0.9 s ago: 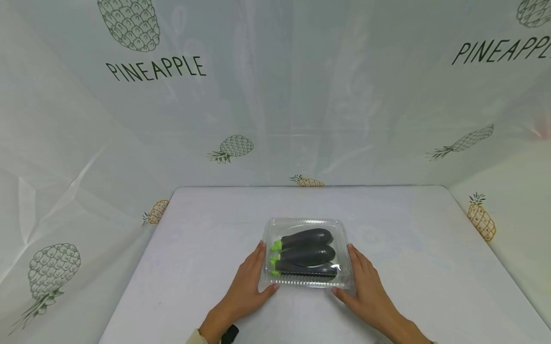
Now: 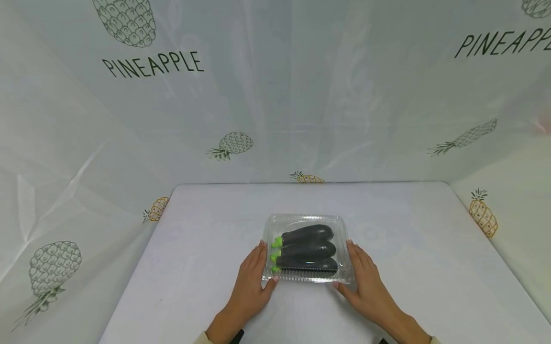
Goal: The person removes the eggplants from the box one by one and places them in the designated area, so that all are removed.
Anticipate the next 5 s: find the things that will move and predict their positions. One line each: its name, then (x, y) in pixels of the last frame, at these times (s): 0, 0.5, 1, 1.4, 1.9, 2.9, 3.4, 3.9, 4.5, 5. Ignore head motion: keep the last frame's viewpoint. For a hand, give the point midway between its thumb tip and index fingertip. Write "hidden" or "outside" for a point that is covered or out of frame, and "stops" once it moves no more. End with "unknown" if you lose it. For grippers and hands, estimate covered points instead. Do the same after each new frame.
left hand: (272, 264) (271, 264) (269, 264) (267, 264) (268, 264) (269, 265) (268, 264) (265, 259) (264, 249) (266, 250)
right hand: (344, 266) (344, 266) (344, 265) (344, 265) (346, 266) (350, 267) (354, 265) (355, 256) (357, 242) (358, 230)

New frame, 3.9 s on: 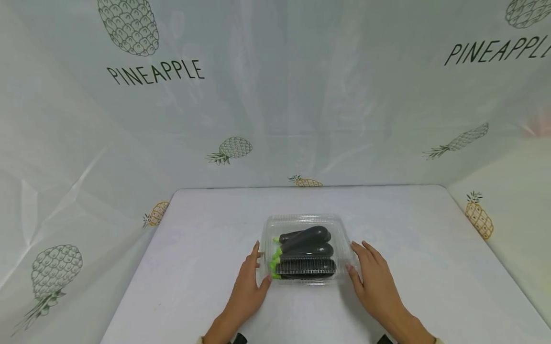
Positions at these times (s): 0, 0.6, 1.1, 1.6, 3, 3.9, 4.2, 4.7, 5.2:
right hand: (353, 258) (355, 244) (355, 232) (356, 221) (344, 217) (341, 225) (342, 225) (336, 243) (325, 274)

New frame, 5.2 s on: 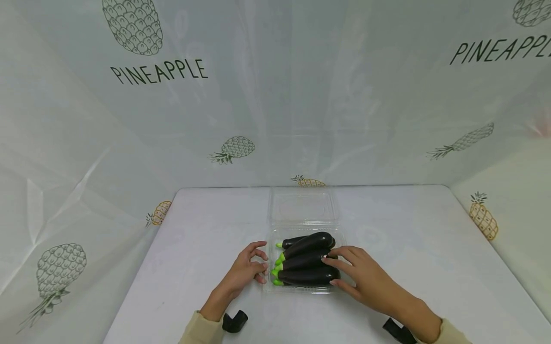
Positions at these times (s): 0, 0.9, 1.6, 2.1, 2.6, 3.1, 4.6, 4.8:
dark eggplant with green stem: (307, 276) (308, 276) (308, 275) (311, 268) (321, 258) (342, 238) (372, 206) (370, 205)
right hand: (328, 275) (329, 282) (329, 281) (331, 271) (346, 258) (367, 240) (394, 210) (391, 208)

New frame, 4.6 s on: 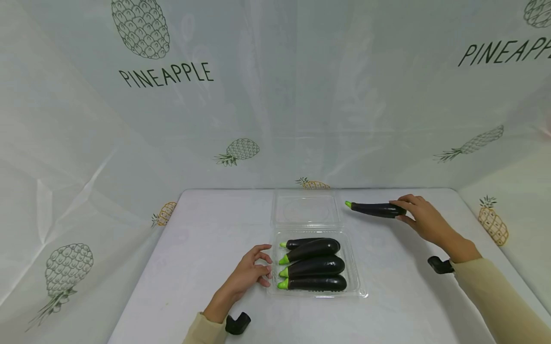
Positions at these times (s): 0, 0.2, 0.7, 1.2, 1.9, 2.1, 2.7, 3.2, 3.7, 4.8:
dark eggplant with green stem: (377, 209) (375, 209) (371, 210) (368, 207) stops
right hand: (400, 213) (397, 212) (391, 212) (389, 209) (389, 208) (388, 209) (370, 226) (350, 253) (337, 271) (332, 272)

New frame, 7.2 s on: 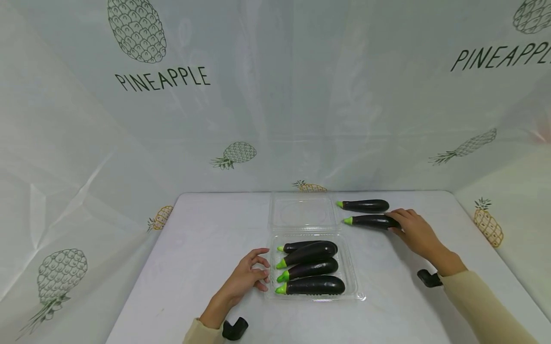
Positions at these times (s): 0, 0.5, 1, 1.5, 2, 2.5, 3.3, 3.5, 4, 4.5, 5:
dark eggplant with green stem: (309, 253) (309, 253) (309, 253) (309, 253) (309, 253) (309, 256) (309, 256) (311, 254) (339, 241) (368, 233) (385, 231)
right hand: (394, 224) (388, 222) (388, 222) (364, 238) (335, 255) (322, 259) (324, 257) (328, 255) (361, 244) (392, 239) (408, 238)

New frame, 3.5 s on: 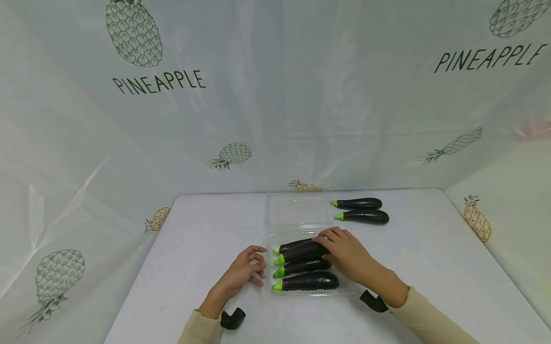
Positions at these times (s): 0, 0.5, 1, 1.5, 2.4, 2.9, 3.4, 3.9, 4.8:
dark eggplant with green stem: (306, 251) (332, 238) (361, 230) (377, 228) (371, 232) stops
right hand: (322, 252) (354, 240) (384, 235) (400, 234) (392, 236) (389, 232) (379, 236) (346, 249) (325, 285)

